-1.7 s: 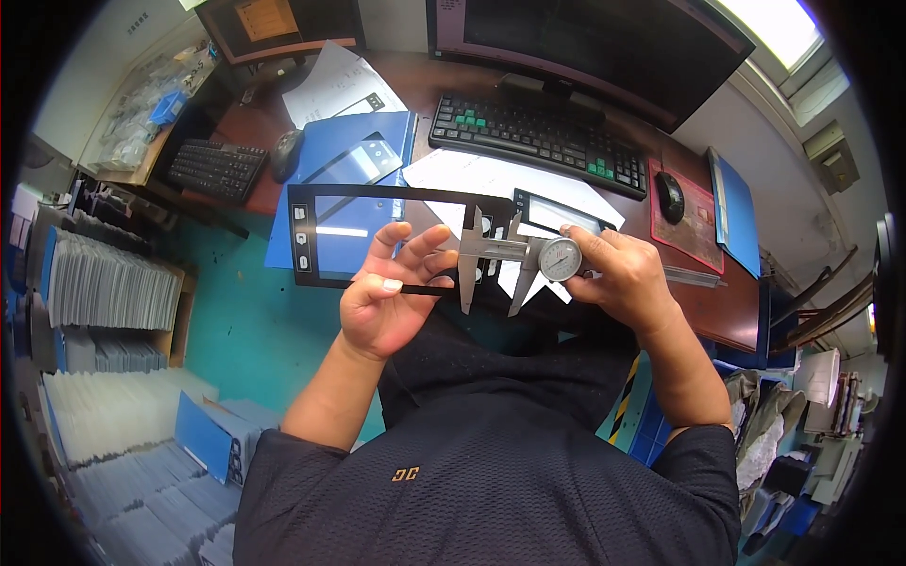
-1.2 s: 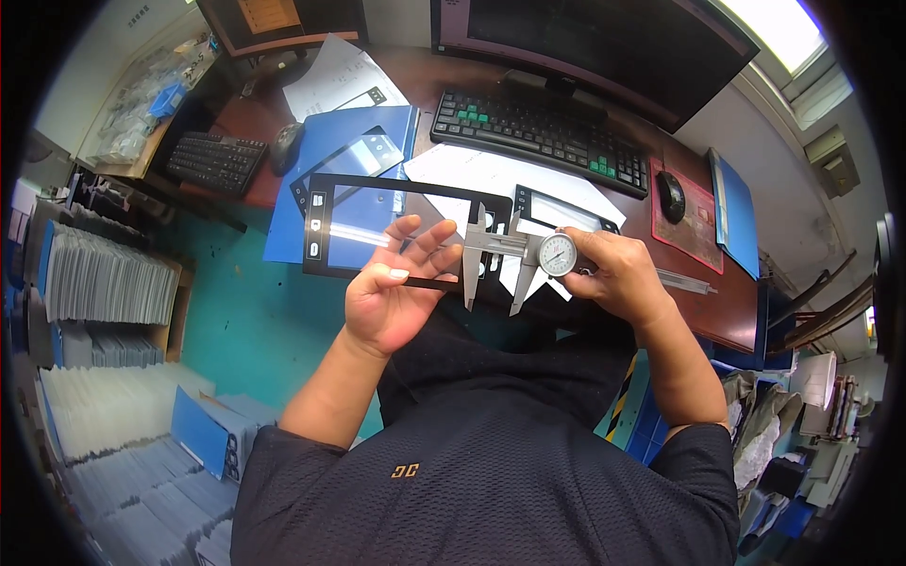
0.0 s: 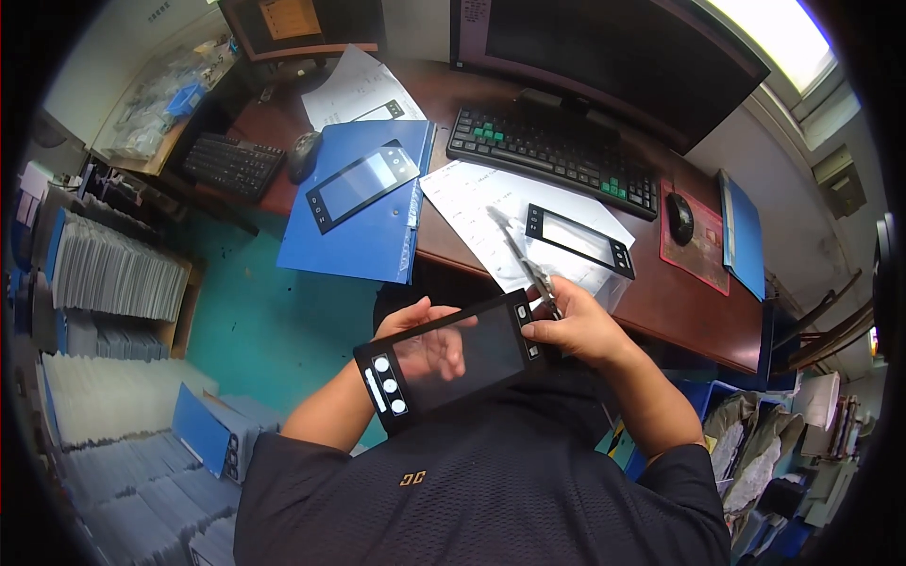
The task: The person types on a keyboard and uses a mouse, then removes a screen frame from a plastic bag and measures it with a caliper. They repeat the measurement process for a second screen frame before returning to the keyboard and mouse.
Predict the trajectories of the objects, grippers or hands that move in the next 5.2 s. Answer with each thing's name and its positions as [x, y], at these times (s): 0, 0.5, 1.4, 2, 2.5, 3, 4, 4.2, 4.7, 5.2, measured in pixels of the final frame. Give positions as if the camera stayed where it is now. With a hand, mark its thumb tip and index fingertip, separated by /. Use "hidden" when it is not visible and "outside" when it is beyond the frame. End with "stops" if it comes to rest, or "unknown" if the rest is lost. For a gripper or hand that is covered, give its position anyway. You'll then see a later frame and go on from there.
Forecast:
large black-bordered glass screen frame: [450, 358] [461, 293] [413, 270] [410, 257] [473, 250] [498, 251] [496, 251] stops
metal dial caliper: [541, 283] [570, 258] [580, 278] [559, 285] [616, 314] [630, 318] stops
left hand: [428, 311]/[475, 316] [473, 325]/[478, 269] [428, 303]/[429, 239] [418, 297]/[415, 234] [469, 281]/[482, 221] [488, 271]/[510, 222] [490, 267]/[508, 222] [489, 268]/[508, 223] [489, 273]/[509, 226] [479, 266]/[490, 222]
right hand: [524, 330]/[524, 302] [544, 300]/[551, 270] [573, 311]/[591, 268] [567, 317]/[576, 273] [609, 346]/[629, 319] [622, 351]/[642, 321] [621, 352]/[640, 322] unknown

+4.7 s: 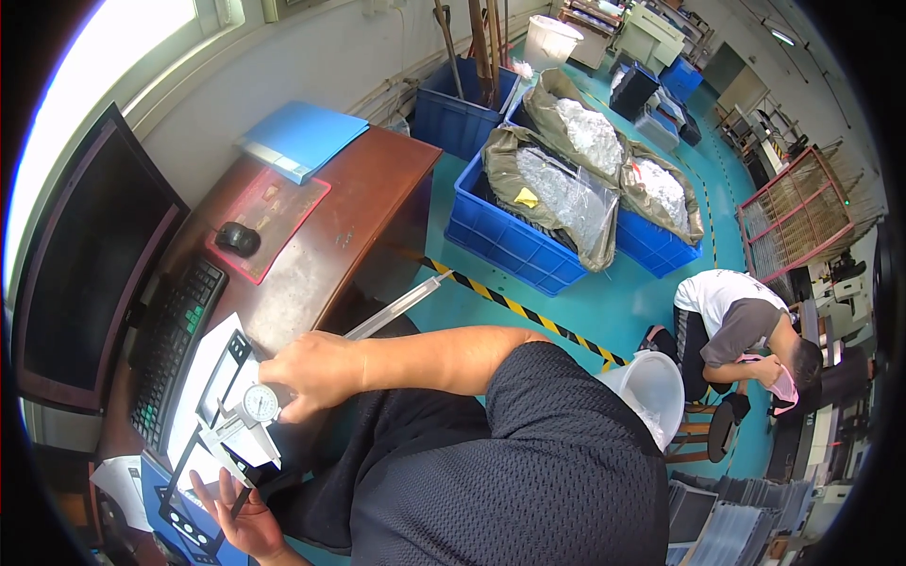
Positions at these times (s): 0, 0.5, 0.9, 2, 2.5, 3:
right hand: [288, 415]/[272, 380] [285, 412]/[267, 378] [281, 396]/[264, 367] [280, 399]/[257, 375] [275, 405]/[250, 384] [275, 410]/[250, 388]

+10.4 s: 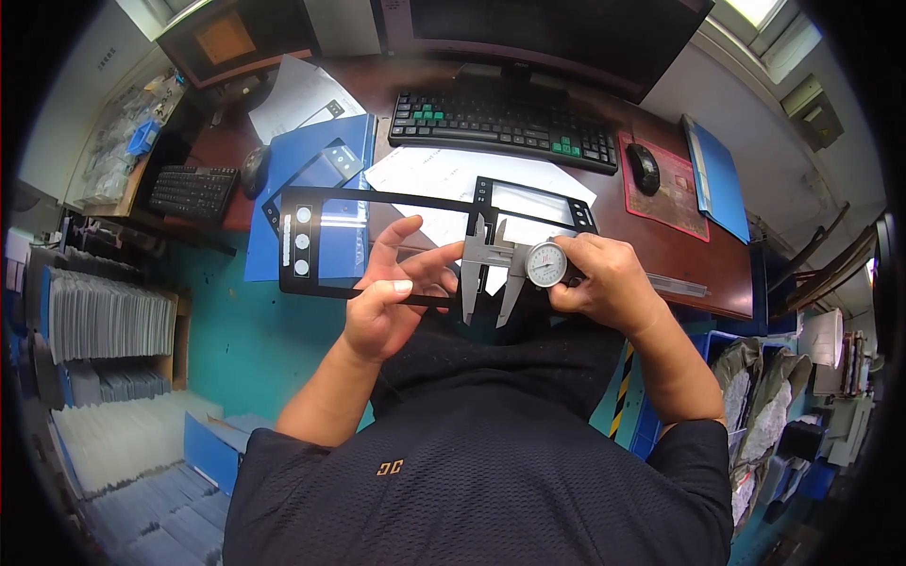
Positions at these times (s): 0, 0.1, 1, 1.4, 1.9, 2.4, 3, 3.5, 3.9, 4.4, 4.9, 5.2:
large black-bordered glass screen frame: [385, 246] [385, 246] [386, 246] [389, 243] [442, 295] [478, 284] [473, 265] [433, 254] [431, 239] [413, 228] [401, 228] [403, 228]
metal dial caliper: [545, 263] [545, 264] [545, 263] [545, 266] [551, 264] [556, 261] [558, 252] [583, 229] [559, 260] [535, 250] [521, 247] [521, 248]
left hand: [402, 289]/[416, 215] [401, 287]/[415, 215] [401, 286]/[417, 216] [404, 285]/[421, 216] [420, 280]/[451, 250] [436, 270]/[412, 216] [429, 283]/[471, 282] [403, 254]/[400, 201] [398, 240]/[377, 180] [374, 231]/[362, 172] [366, 231]/[355, 174] [367, 230]/[356, 174]
right hand: [560, 277]/[556, 244] [560, 277]/[555, 245] [561, 277]/[556, 245] [559, 281]/[555, 247] [549, 268]/[531, 271] [524, 289]/[525, 273] [533, 285]/[533, 263] [573, 258]/[570, 242] [572, 278]/[571, 232] [553, 271]/[545, 218] [539, 268]/[528, 215] [540, 267]/[529, 216]

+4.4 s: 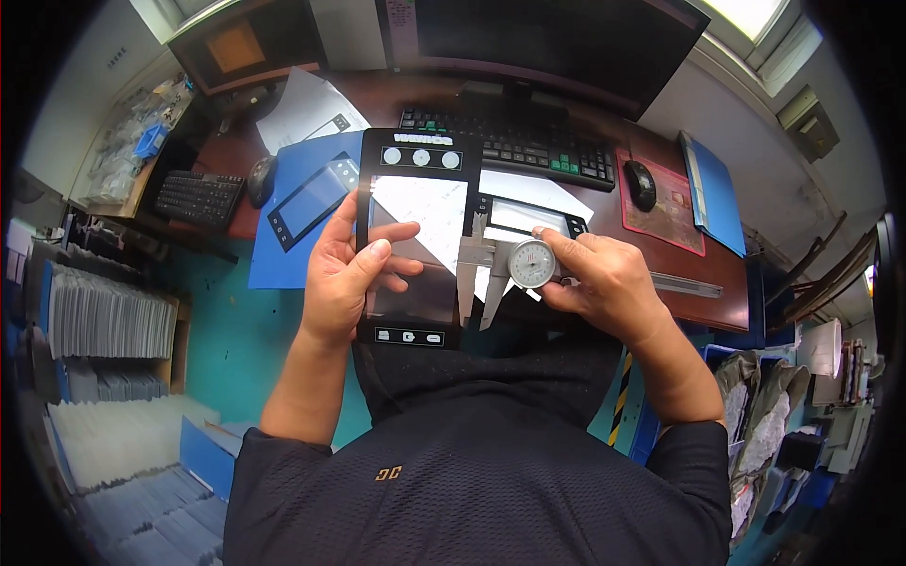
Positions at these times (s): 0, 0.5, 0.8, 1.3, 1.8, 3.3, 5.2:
large black-bordered glass screen frame: [416, 241] [405, 241] [407, 241] [408, 239] [407, 238] [407, 221] [507, 329]
metal dial caliper: [532, 263] [519, 260] [520, 262] [521, 262] [522, 260] [523, 246] [593, 243]
left hand: [380, 243]/[368, 186] [372, 242]/[362, 188] [372, 242]/[363, 188] [373, 240]/[365, 186] [373, 240]/[365, 186] [374, 224]/[367, 167] [458, 309]/[493, 300]
right hand: [550, 283]/[542, 233] [536, 281]/[527, 230] [537, 280]/[527, 231] [538, 281]/[529, 231] [539, 280]/[531, 230] [541, 265]/[533, 213] [576, 277]/[568, 259]

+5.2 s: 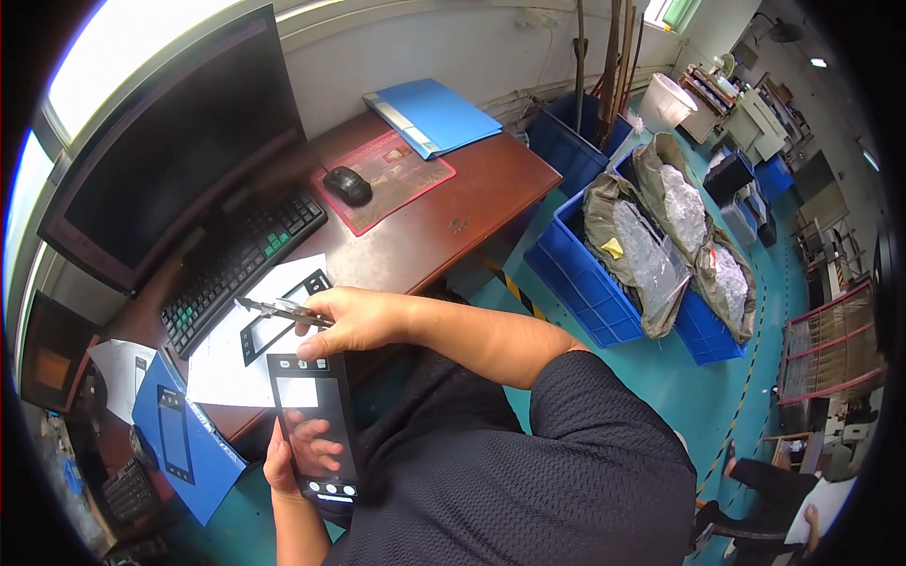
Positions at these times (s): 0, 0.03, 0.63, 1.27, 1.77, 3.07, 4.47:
large black-bordered glass screen frame: [314, 427] [314, 427] [311, 427] [271, 395] [282, 392] [281, 393] [248, 388]
metal dial caliper: [300, 313] [300, 313] [302, 313] [302, 362] [308, 357] [332, 283] [325, 338]
left hand: [279, 441]/[296, 411] [279, 441]/[295, 411] [277, 443]/[291, 412] [258, 413]/[245, 378] [270, 410]/[255, 376] [272, 412]/[259, 373] [237, 402]/[226, 366]
right hand: [302, 358]/[303, 337] [302, 358]/[305, 337] [305, 358]/[307, 333] [321, 421]/[320, 379] [320, 414]/[318, 376] [339, 334]/[334, 288] [350, 338]/[316, 311]

